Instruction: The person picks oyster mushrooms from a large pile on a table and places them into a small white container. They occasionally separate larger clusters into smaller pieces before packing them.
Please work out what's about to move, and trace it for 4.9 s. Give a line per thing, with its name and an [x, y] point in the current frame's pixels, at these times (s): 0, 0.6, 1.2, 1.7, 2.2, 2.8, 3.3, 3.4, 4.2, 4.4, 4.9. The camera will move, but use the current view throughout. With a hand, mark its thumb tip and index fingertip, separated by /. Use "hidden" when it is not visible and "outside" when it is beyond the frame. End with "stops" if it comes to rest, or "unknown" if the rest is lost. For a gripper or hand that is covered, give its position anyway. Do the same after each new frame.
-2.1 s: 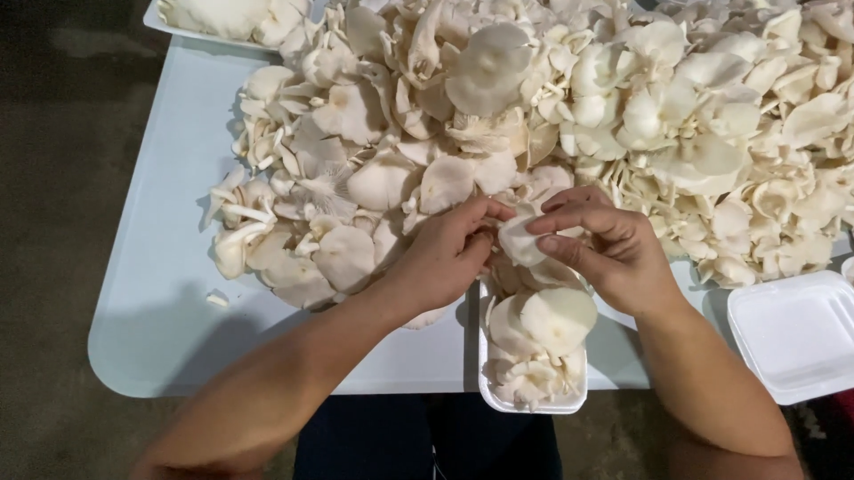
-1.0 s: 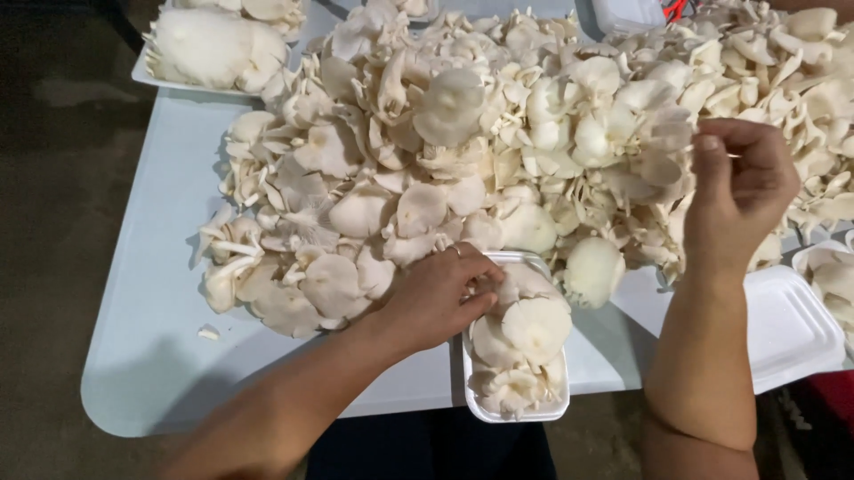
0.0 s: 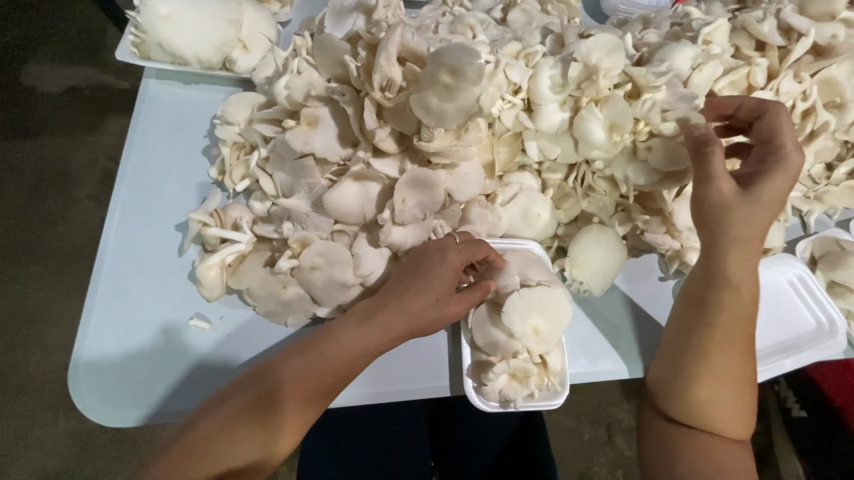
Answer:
tiny oyster mushroom piece: hidden hidden hidden hidden [567, 255] [498, 228] [497, 222] [499, 227] [511, 255] [512, 291] [515, 313]
left hand: [496, 281]/[502, 270] [479, 259]/[490, 247] [466, 234]/[481, 231] [475, 243]/[486, 240] [469, 264]/[490, 256] [483, 245]/[486, 199] [480, 235]/[484, 212] [486, 240]/[492, 216] [499, 251]/[508, 229] [523, 305]/[543, 275] [538, 353]/[534, 350]
right hand: [692, 119]/[711, 113] [568, 193]/[561, 183] [603, 239]/[601, 243] [561, 240]/[558, 246] [580, 248]/[564, 243] [511, 226]/[506, 219] [521, 220]/[518, 216] [510, 232]/[513, 225] [532, 243]/[532, 226] [573, 197]/[570, 181] [544, 206]/[544, 194]

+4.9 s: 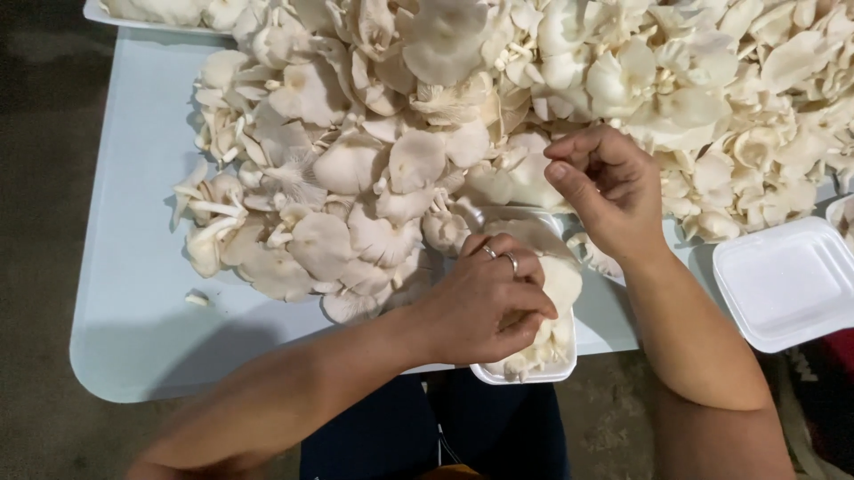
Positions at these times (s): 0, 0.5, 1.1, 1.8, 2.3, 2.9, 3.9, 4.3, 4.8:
tiny oyster mushroom piece: [519, 280] [522, 301] [536, 318] stops
small oval oyster mushroom: hidden hidden hidden hidden hidden [711, 171] [591, 161] [535, 191] [578, 162]
left hand: [542, 321]/[538, 319] [542, 302]/[535, 292] [511, 245]/[511, 246] [508, 236]/[508, 236] [506, 231]/[510, 223] [502, 227]/[508, 221] [502, 219]/[513, 199] [513, 218]/[511, 191] [509, 225]/[520, 203]
right hand: [551, 166]/[552, 152] [562, 147]/[563, 140] [721, 77]/[720, 93] [719, 74]/[758, 33] [826, 69]/[827, 50] [738, 166]/[718, 156] [601, 177]/[605, 133] [549, 204]/[549, 155] [582, 168]/[585, 124]

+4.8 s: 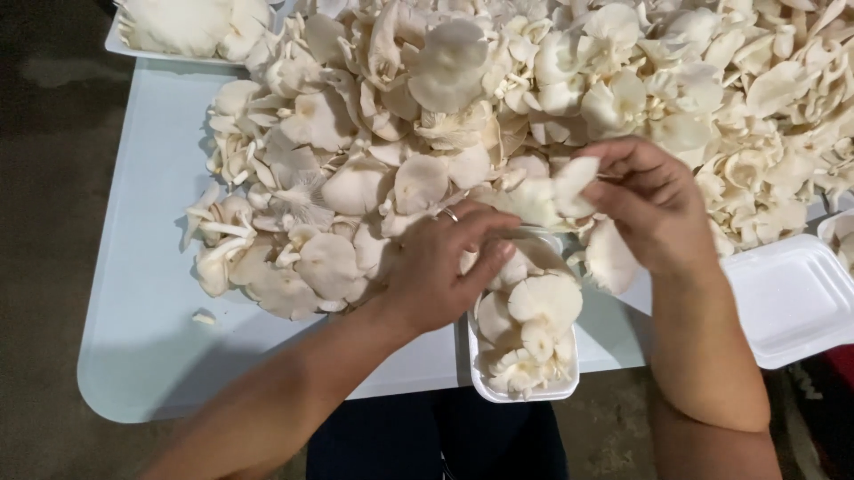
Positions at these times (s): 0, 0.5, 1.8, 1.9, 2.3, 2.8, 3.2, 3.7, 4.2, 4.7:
small oval oyster mushroom: [575, 185] [497, 232] [586, 210] [589, 260] [547, 287] [561, 373] [548, 357] stops
left hand: [510, 246]/[521, 224] [522, 258]/[512, 206] [504, 259]/[525, 248] [507, 264]/[517, 254] [514, 264]/[521, 251] [537, 354]/[557, 286] [537, 362]/[568, 294] [537, 368]/[561, 310] [536, 298]/[543, 272] [537, 303]/[542, 273]
right hand: [579, 191]/[581, 150] [510, 258]/[505, 198] [609, 198]/[606, 178] [610, 247]/[598, 229] [568, 280]/[550, 269] [584, 370]/[565, 365] [562, 356]/[563, 349] [627, 327]/[616, 319] [551, 182]/[543, 174] [506, 186]/[496, 184]

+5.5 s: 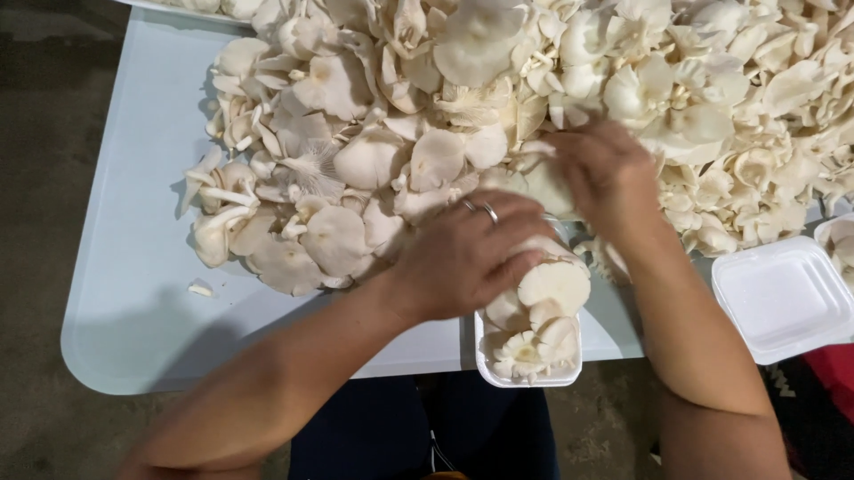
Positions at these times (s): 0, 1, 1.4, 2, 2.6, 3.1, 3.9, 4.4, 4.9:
large fan-shaped oyster mushroom: [548, 187] [548, 187] [548, 187] [548, 187] [548, 187] [558, 205] [532, 196] [542, 198] [526, 217]
left hand: [545, 256]/[552, 232] [448, 215]/[465, 213] [450, 218]/[458, 225] [483, 232]/[504, 225] [486, 228]/[516, 216] [487, 229]/[518, 216] [529, 225]/[527, 152] [514, 210]/[525, 164] [530, 230]/[517, 224]
right hand: [550, 159]/[538, 145] [547, 229]/[542, 222] [576, 185]/[562, 182] [575, 171]/[565, 156] [568, 179]/[571, 169] [562, 198]/[540, 188] [541, 236]/[551, 138] [534, 233]/[534, 176] [533, 255]/[542, 185]

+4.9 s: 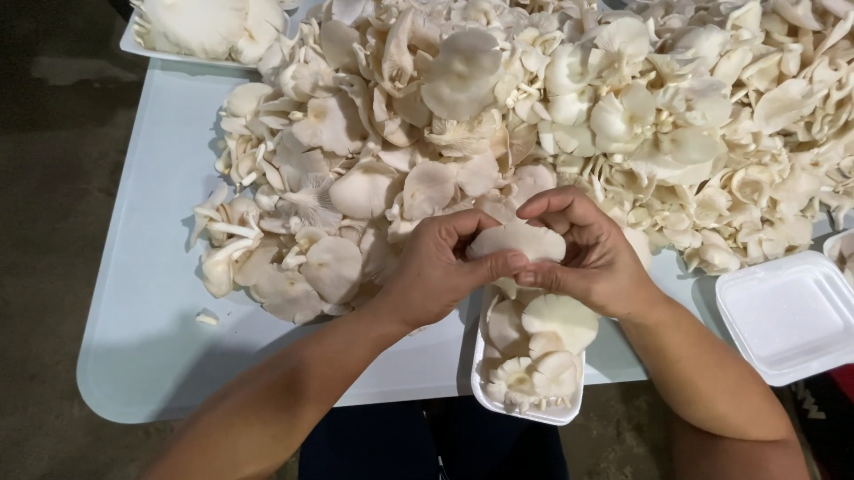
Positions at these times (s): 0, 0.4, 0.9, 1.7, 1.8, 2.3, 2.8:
left hand: [520, 256]/[508, 249] [496, 228]/[503, 244] [526, 262]/[517, 212] [522, 255]/[512, 210] [522, 254]/[512, 209] [518, 255]/[510, 215] [523, 250]/[521, 235]
right hand: [526, 279]/[532, 211] [526, 275]/[531, 202] [533, 259]/[537, 195] [524, 266]/[527, 201] [524, 269]/[528, 201] [525, 257]/[526, 196] [527, 255]/[525, 200]

